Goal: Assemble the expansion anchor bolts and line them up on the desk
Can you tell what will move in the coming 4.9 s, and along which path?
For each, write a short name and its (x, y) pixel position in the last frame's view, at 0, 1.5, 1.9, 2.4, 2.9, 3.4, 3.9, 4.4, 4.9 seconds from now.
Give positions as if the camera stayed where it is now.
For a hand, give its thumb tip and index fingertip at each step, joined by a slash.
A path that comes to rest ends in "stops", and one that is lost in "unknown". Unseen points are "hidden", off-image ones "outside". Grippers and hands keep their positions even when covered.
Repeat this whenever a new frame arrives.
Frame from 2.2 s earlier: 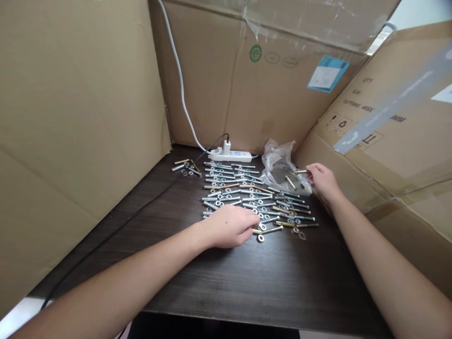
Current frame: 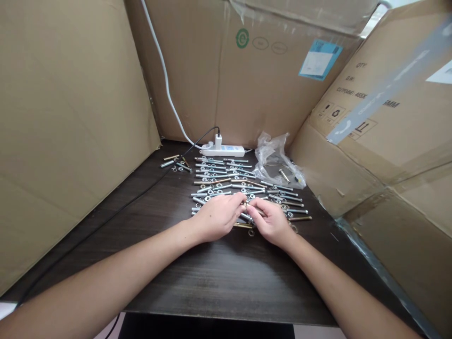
brass-colored anchor bolt: (248, 207) (273, 170) (247, 201) (247, 202) (245, 202) (243, 209) (244, 203) (245, 210) (247, 208)
left hand: (243, 208)/(244, 206) (240, 211)/(246, 199) (234, 201)/(237, 198) (237, 203)/(239, 197) (239, 208)/(242, 204) (239, 204)/(230, 215) (237, 207)/(241, 203) (239, 201)/(230, 214) (239, 209)/(241, 207)
right hand: (247, 209)/(247, 216) (270, 173)/(271, 174) (243, 205)/(244, 203) (246, 206)/(249, 202) (244, 207)/(245, 205) (240, 211)/(241, 208) (243, 207)/(241, 201) (239, 215)/(239, 207) (242, 213)/(242, 205)

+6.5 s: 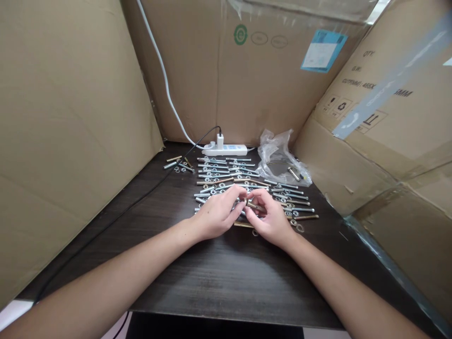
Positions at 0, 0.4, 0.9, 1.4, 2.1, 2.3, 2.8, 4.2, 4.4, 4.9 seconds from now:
left hand: (243, 205)/(246, 201) (242, 207)/(247, 201) (241, 198)/(237, 204) (240, 208)/(247, 204) (243, 203)/(236, 213) (243, 204)/(243, 204) (242, 206)/(247, 203) (243, 199)/(234, 216) (243, 203)/(242, 207) (243, 201)/(234, 214)

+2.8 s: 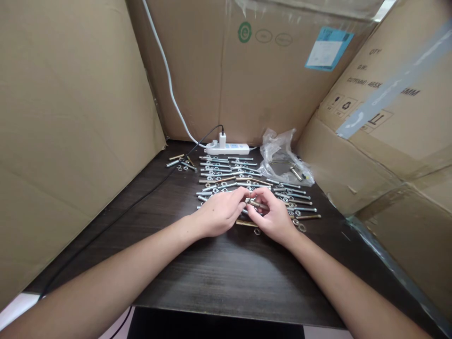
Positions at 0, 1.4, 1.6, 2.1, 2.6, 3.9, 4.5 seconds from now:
left hand: (244, 205)/(249, 202) (246, 197)/(236, 214) (246, 202)/(244, 205) (246, 199)/(236, 213) (246, 200)/(240, 211) (245, 190)/(241, 204) (247, 199)/(240, 207)
right hand: (249, 208)/(251, 201) (246, 214)/(247, 206) (247, 211)/(248, 205) (247, 212)/(246, 205) (247, 213)/(245, 206) (246, 208)/(243, 200) (244, 209)/(241, 200)

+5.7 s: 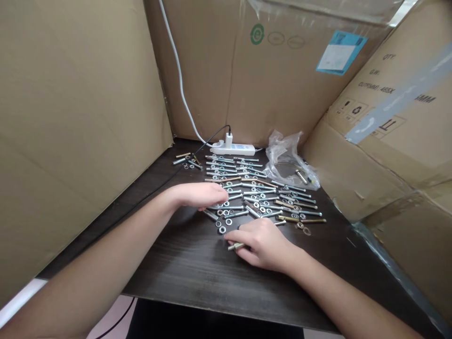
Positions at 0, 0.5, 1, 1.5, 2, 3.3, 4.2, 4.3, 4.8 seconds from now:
brass-colored anchor bolt: (237, 246) (234, 244) (245, 223) (251, 209) (259, 215) hidden hidden hidden hidden
left hand: (230, 201)/(219, 203) (237, 205)/(223, 209) (245, 202)/(235, 207) (250, 198)/(241, 205) (256, 206)/(251, 209) (177, 170)/(178, 166) (183, 174)/(191, 171) (183, 173)/(191, 171) (180, 171)/(184, 171)
right hand: (237, 247)/(226, 242) (236, 247)/(224, 239) (243, 229)/(237, 224) (249, 214)/(240, 204) (249, 211)/(248, 200) (195, 172)/(198, 173) (269, 169)/(268, 166) (286, 169)/(287, 164) (296, 154)/(293, 152)

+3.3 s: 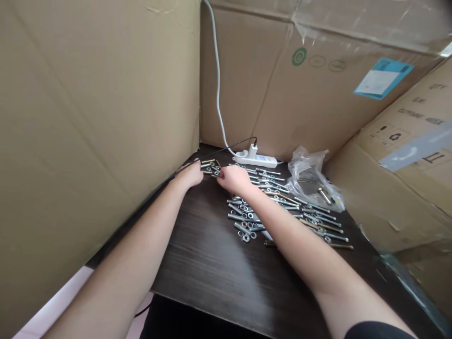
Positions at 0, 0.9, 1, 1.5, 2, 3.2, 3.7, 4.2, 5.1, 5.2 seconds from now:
wristwatch with dark strap: hidden hidden hidden hidden hidden (326, 182) (325, 183) (324, 183) (316, 181) (314, 182)
left hand: (202, 174)/(202, 170) (208, 179)/(215, 177) (208, 177)/(215, 176) (205, 175)/(210, 176) (209, 176)/(210, 178) (213, 174)/(209, 177) (211, 167)/(206, 166) unknown
right hand: (220, 178)/(222, 179) (294, 183)/(293, 180) (310, 185)/(310, 180) (319, 170)/(315, 168) (305, 173)/(307, 169) (322, 188)/(325, 186) (321, 189)/(324, 186) (321, 189)/(323, 188) (323, 180)/(315, 182) (319, 180)/(312, 183)

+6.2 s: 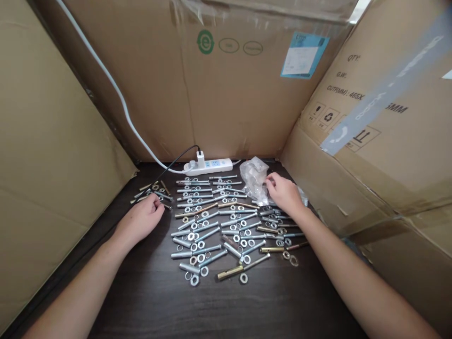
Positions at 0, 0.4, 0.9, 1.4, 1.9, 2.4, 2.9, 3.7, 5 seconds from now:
right hand: (266, 184)/(264, 182) (260, 187)/(262, 179) (276, 190)/(276, 176) (274, 191)/(273, 178) (274, 192)/(273, 179) (273, 193)/(271, 180) stops

